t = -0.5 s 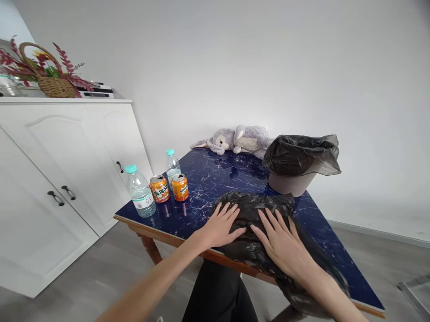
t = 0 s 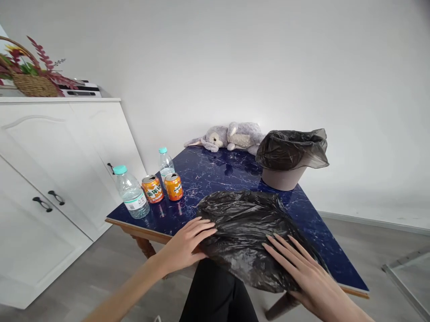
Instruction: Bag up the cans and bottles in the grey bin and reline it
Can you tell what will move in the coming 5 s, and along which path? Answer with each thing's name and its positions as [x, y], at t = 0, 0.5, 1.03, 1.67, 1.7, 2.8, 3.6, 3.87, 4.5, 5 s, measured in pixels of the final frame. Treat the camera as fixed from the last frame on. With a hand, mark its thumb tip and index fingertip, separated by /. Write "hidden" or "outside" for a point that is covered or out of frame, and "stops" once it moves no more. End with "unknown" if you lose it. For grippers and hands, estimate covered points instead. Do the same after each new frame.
black plastic garbage bag: [250, 236] [246, 219] [237, 218] [252, 231] [250, 229] [244, 226] [245, 225] [249, 225] [264, 223] [266, 225]
left hand: [211, 256]/[220, 234] [205, 213]/[206, 198] [213, 236]/[219, 216] [214, 232]/[224, 221] [218, 230]/[227, 216] [233, 236]/[239, 219] [231, 210]/[228, 217] [239, 207]/[244, 199] [245, 223]/[257, 207] [248, 220]/[256, 206]
right hand: [292, 284]/[265, 251] [274, 205]/[275, 184] [260, 217]/[257, 204] [226, 231]/[217, 222] [234, 226]/[225, 219] [257, 219]/[254, 204] [260, 217]/[257, 225] [262, 215]/[261, 220] [240, 215]/[243, 203] [244, 217]/[248, 204]

